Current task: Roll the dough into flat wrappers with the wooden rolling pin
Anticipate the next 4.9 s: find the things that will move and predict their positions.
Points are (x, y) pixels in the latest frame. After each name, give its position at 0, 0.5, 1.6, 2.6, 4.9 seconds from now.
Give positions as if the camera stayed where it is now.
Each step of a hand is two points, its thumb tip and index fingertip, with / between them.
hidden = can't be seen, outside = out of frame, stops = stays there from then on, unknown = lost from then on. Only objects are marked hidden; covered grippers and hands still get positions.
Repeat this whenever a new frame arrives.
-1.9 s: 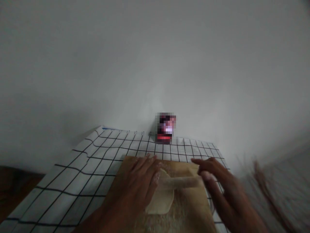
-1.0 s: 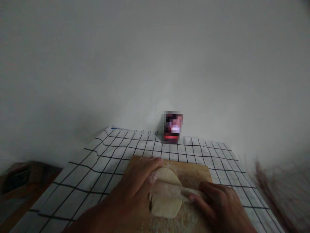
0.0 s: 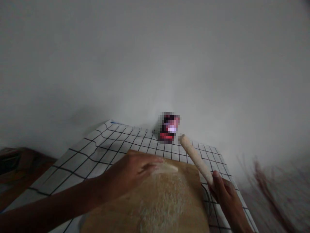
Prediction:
wooden rolling pin: (199, 162) (204, 160) (161, 199) (168, 177) (164, 173)
flat round of dough: (162, 168) (159, 176) (158, 187) stops
left hand: (158, 169)/(163, 166) (173, 182)/(182, 161) (152, 178)/(163, 166) (158, 151)/(157, 155) unknown
right hand: (213, 172)/(215, 192) (217, 170)/(217, 191) (179, 195)/(191, 212) (182, 162)/(185, 173) (182, 156)/(180, 157)

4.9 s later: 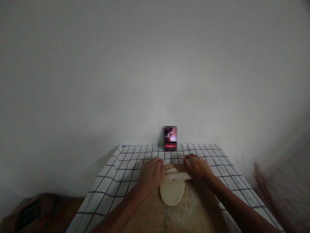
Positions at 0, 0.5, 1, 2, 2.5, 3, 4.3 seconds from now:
wooden rolling pin: (175, 177) (179, 186) (176, 189) (178, 201) (190, 149) (198, 152) (185, 179)
flat round of dough: (172, 188) (172, 188) (172, 188) (172, 188) (175, 190) (165, 187) (173, 188)
right hand: (185, 158)/(185, 161) (192, 177)/(188, 169) (191, 180)/(186, 171) (199, 208)/(194, 198) (193, 165)/(198, 171) (197, 166)/(200, 172) (194, 163)/(191, 161)

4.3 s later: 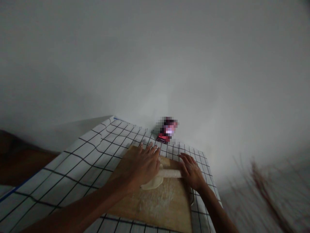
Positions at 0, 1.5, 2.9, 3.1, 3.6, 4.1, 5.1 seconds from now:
wooden rolling pin: (167, 173) (161, 171) (164, 181) (164, 177) (162, 183) (158, 198) (173, 160)
left hand: (157, 160)/(161, 151) (151, 165)/(155, 153) (156, 166)/(160, 156) (158, 161)/(160, 152) (158, 168)/(163, 158) (146, 172)/(154, 161) unknown
right hand: (181, 163)/(178, 159) (175, 158)/(171, 153) (177, 175)/(178, 171) (177, 165)/(174, 160) (177, 190)/(176, 172) (172, 202)/(181, 196) (181, 171)/(184, 182)

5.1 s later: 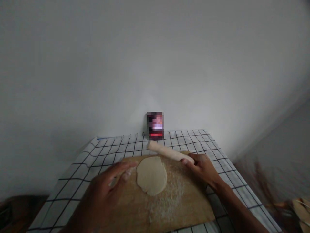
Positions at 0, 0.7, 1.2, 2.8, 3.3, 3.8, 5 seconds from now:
wooden rolling pin: (171, 154) (164, 168) (169, 180) (167, 177) (181, 151) (171, 162) (163, 195)
right hand: (182, 162)/(191, 170) (177, 154)/(176, 152) (185, 181)/(178, 168) (181, 174)/(186, 175) (184, 164)/(190, 167) (183, 173)/(196, 173) (180, 198)/(173, 174)

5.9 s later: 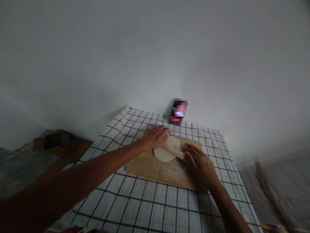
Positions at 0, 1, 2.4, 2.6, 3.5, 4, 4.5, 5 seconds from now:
wooden rolling pin: (173, 151) (170, 153) (170, 159) (173, 149) (173, 160) (172, 146) (176, 164) (193, 127)
left hand: (166, 136)/(170, 136) (169, 133)/(168, 135) (160, 151)/(167, 140) (165, 144)/(168, 135) (163, 167)/(171, 152) (165, 140)/(167, 132) (144, 154)/(152, 146) (165, 151)/(166, 140)
right hand: (187, 155)/(184, 151) (180, 160)/(185, 164) (180, 163)/(187, 170) (189, 145)/(191, 151) (187, 162)/(186, 151) (182, 132)/(182, 128) (196, 172)/(195, 165) (193, 141)/(193, 146)

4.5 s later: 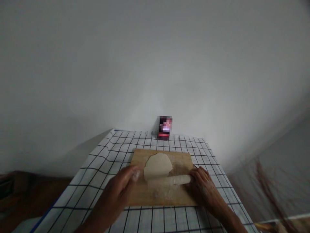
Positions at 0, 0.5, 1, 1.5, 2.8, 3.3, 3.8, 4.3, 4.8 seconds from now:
wooden rolling pin: (170, 181) (180, 140) (186, 139) (188, 139) (171, 180) (167, 193) (169, 186) (163, 167) (165, 176)
flat round of dough: (158, 168) (161, 171) (160, 170) (163, 171) (166, 172) (164, 173) (161, 166) stops
left hand: (136, 178)/(144, 167) (158, 169)/(157, 157) (162, 160)/(162, 162) (161, 186)/(169, 171) (164, 173)/(167, 158) (158, 167)/(157, 160) (157, 151)/(162, 144) (154, 156)/(155, 146) (157, 171)/(159, 155)
right hand: (190, 185)/(188, 178) (182, 153)/(184, 158) (188, 154)/(189, 160) (192, 152)/(193, 160) (188, 177)/(182, 167) (183, 195)/(187, 188) (182, 188)/(188, 182) (175, 152)/(173, 152) (180, 174)/(175, 163)

